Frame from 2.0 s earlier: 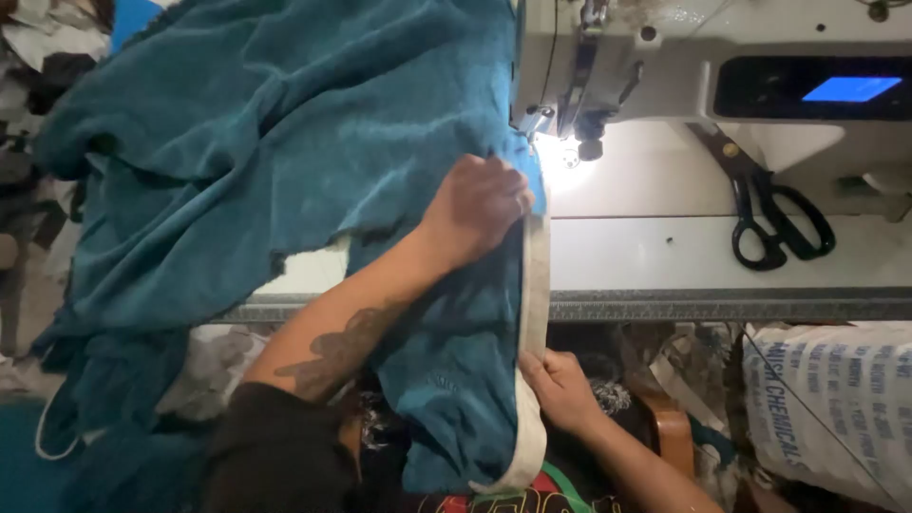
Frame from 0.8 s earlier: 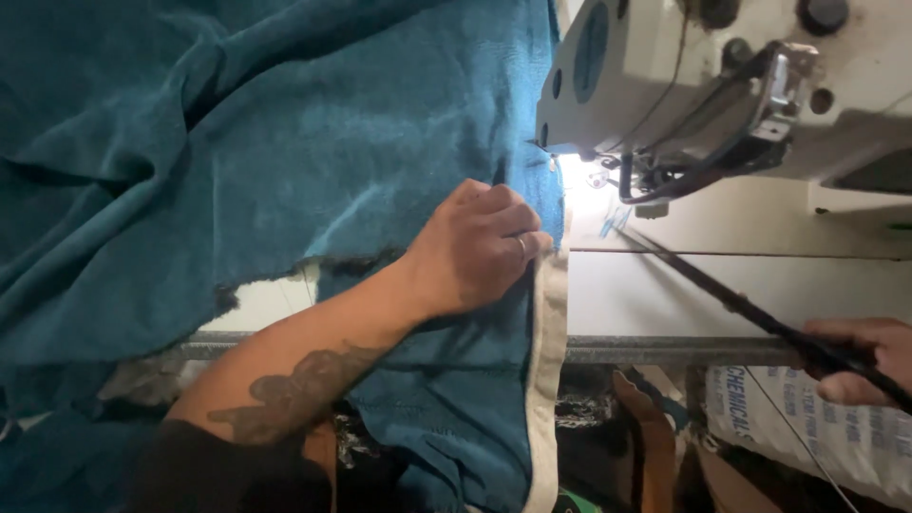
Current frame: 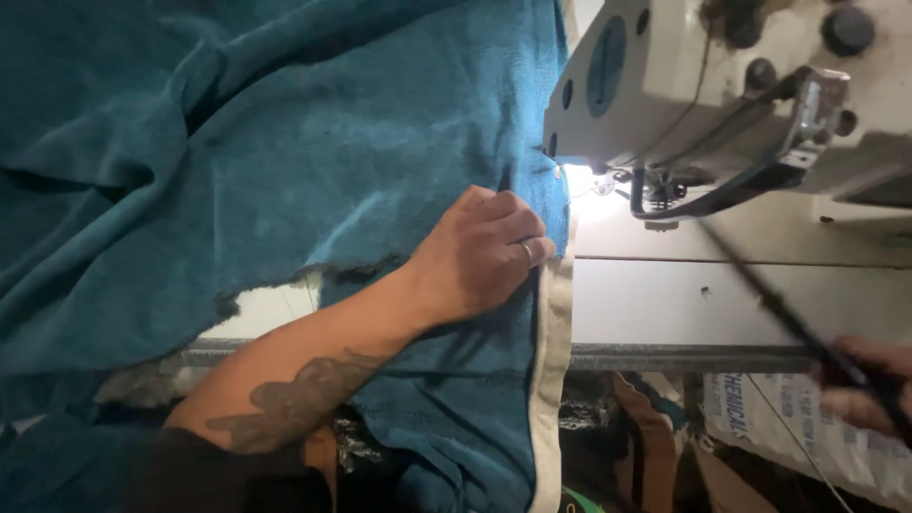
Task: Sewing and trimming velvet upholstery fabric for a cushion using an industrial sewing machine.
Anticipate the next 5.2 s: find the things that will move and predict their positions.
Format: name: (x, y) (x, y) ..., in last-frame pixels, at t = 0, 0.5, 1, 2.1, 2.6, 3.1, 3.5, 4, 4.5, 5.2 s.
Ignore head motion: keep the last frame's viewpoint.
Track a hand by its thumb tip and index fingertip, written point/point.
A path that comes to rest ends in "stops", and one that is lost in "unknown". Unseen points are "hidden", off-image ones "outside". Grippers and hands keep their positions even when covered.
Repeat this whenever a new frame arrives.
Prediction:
black tailor scissors: (812, 342) (723, 339) (728, 344) (707, 321) (710, 325) (807, 328) (838, 253) stops
teal velvet cushion cover with beige piping: (328, 200) (328, 205) (325, 211) (323, 196) (330, 203) (318, 197) (324, 210) (329, 176) (329, 166) (320, 158)
left hand: (536, 258)/(544, 251) (537, 260)/(543, 252) (481, 194)/(487, 182) (565, 311)/(567, 286) (551, 318)/(569, 284) (555, 313)/(566, 288) (541, 263)/(575, 202) (572, 227)/(591, 214) (556, 238)/(574, 220) (542, 221)/(559, 193)
right hand: (807, 384)/(819, 363) (754, 398)/(764, 374) (745, 386)/(766, 377) (708, 357)/(744, 353) (691, 361)/(734, 350) (799, 377)/(808, 347) (775, 313)/(794, 268) (581, 341)/(573, 328) (589, 320)/(589, 318) (574, 274)/(570, 235)

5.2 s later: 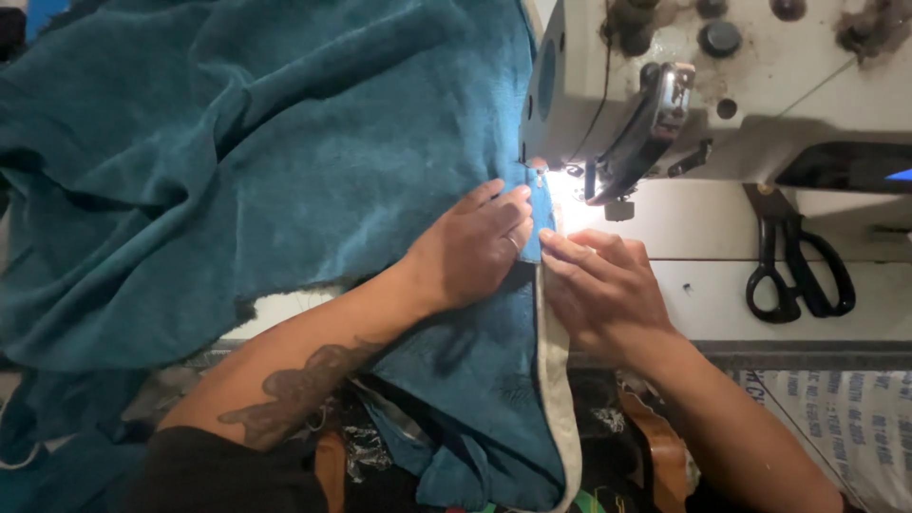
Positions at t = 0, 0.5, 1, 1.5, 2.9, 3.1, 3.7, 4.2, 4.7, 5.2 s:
left hand: (516, 246)/(529, 219) (520, 238)/(520, 228) (516, 224)/(520, 204) (518, 218)/(529, 202) (511, 227)/(517, 213) (508, 226)/(511, 210) (514, 218)/(515, 206) (513, 217)/(513, 206) (514, 217)/(515, 206) (507, 220)/(514, 193)
right hand: (551, 293)/(542, 257) (552, 288)/(544, 248) (559, 263)/(546, 232) (551, 267)/(542, 231) (563, 258)/(547, 213) (560, 260)/(546, 215) (557, 257)/(544, 225) (556, 257)/(547, 228) (554, 257)/(547, 226) (566, 262)/(554, 234)

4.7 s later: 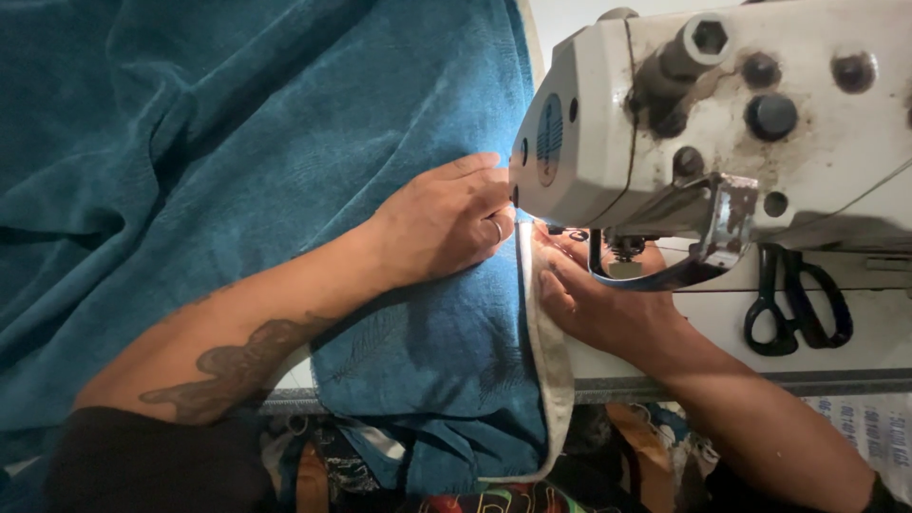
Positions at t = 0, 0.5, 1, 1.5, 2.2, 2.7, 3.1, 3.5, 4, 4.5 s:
teal velvet cushion cover with beige piping: (299, 221) (296, 225) (278, 237) (271, 244) (273, 231) (271, 227) (273, 219) (272, 201) (273, 209) (270, 219)
left hand: (502, 233)/(503, 221) (494, 235)/(501, 206) (475, 237)/(487, 223) (490, 237)/(485, 231) (511, 247)/(505, 237) (480, 219)/(491, 204) (496, 262)/(505, 247) (524, 271)/(534, 256) (525, 288)/(534, 265) (529, 285)/(539, 266)
right hand: (544, 274)/(536, 241) (556, 278)/(544, 249) (536, 342)/(536, 290) (543, 277)/(530, 253) (539, 311)/(531, 278) (543, 325)/(534, 280) (467, 321)/(472, 269) (514, 308)/(510, 279) (592, 217)/(591, 210) (579, 232)/(577, 215)

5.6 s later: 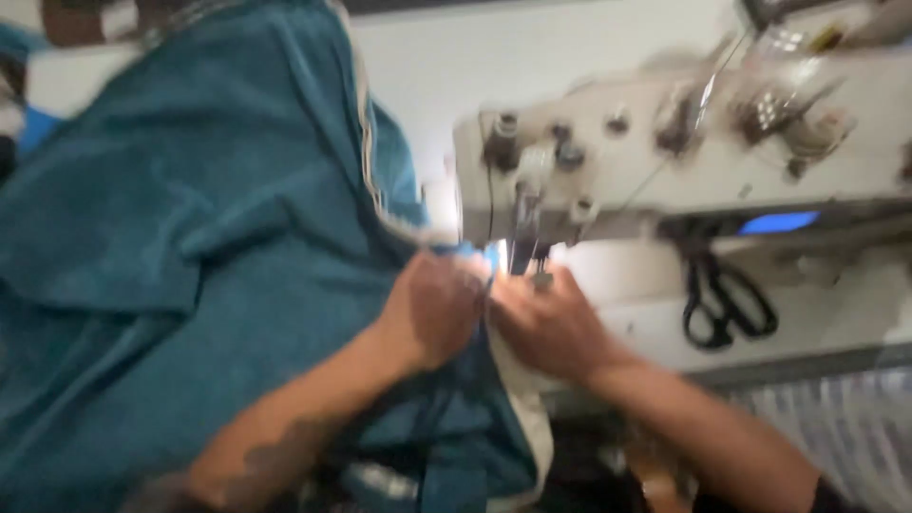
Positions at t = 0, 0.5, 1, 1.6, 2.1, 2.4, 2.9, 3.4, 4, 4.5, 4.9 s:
teal velvet cushion cover with beige piping: (264, 271) (265, 289) (264, 300) (271, 298) (272, 303) (258, 307) (273, 263) (269, 304) (308, 445) (347, 440) (356, 429)
left hand: (475, 305)/(474, 297) (491, 315)/(495, 299) (488, 321)/(484, 305) (472, 308)/(471, 285) (470, 311)/(476, 283) (470, 301)/(474, 274) (283, 414)/(230, 355) (243, 332)/(225, 292) outside/(299, 505) (441, 456)/(433, 402) (364, 464)/(332, 447)
right hand: (500, 314)/(496, 297) (505, 305)/(499, 277) (509, 309)/(489, 285) (506, 304)/(488, 290) (502, 297)/(479, 282) (506, 293)/(482, 272) (521, 480)/(531, 432) outside outside outside outside

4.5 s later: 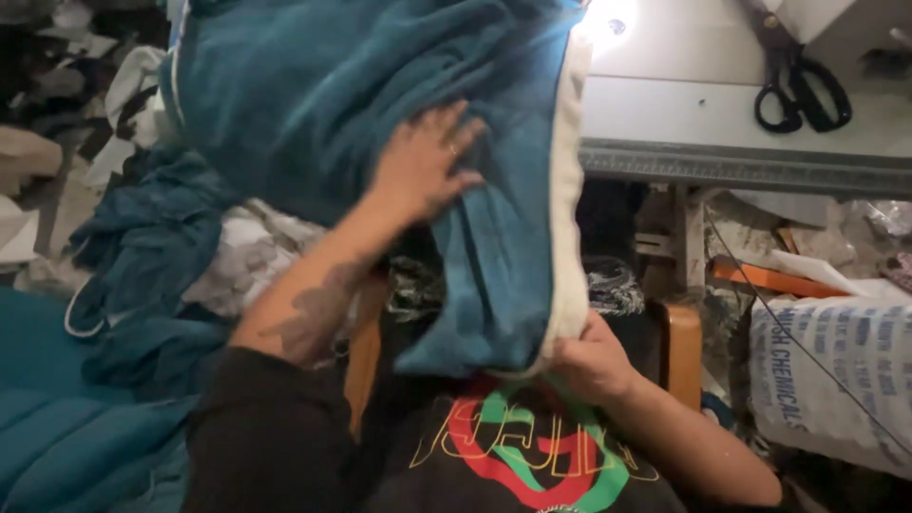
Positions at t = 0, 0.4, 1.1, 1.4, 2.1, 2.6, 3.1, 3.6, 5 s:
teal velvet cushion cover with beige piping: (399, 121) (408, 119) (402, 119) (358, 126) (381, 136) (380, 103) (384, 123) (374, 116) (357, 92)
left hand: (479, 182)/(480, 123) (408, 175)/(383, 143) (282, 198)/(276, 192) (340, 200)/(371, 167) (323, 36)/outside outside (226, 58)/(207, 33) (253, 37)/outside (538, 132)/(547, 66)
right hand: (549, 348)/(528, 314) (537, 315)/(554, 285) (496, 237)/(495, 209) (523, 206)/(493, 211) (511, 267)/(494, 253) (447, 197)/(465, 193) (521, 267)/(492, 249) (508, 257)/(489, 247) (517, 238)/(495, 243)

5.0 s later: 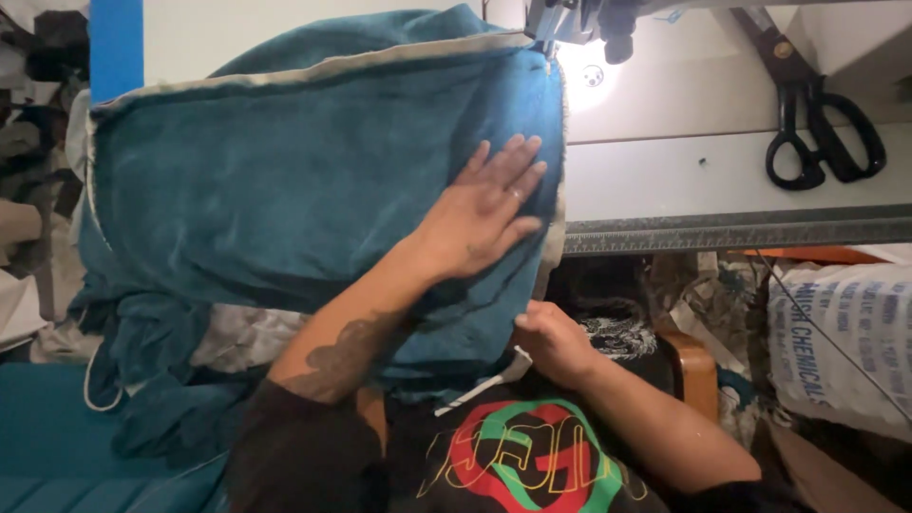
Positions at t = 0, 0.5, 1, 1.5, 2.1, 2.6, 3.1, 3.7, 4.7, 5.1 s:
teal velvet cushion cover with beige piping: (342, 200) (351, 187) (351, 187) (343, 194) (343, 188) (344, 190) (348, 203) (344, 211) (343, 171) (337, 160)
left hand: (536, 232)/(540, 161) (516, 211)/(530, 187) (526, 201)/(538, 187) (542, 220)/(540, 207) (530, 227)/(537, 212) (538, 235)/(555, 207) (534, 238)/(561, 214) (528, 55)/(526, 2) (497, 5)/outside outside
right hand: (523, 319)/(501, 322) (541, 275)/(533, 285) (555, 282)/(552, 307) (550, 286)/(549, 312) (557, 290)/(550, 315) (585, 261)/(586, 251) (562, 204)/(557, 186) (575, 200)/(556, 193) (563, 162)/(546, 135) (574, 117)/(545, 116)

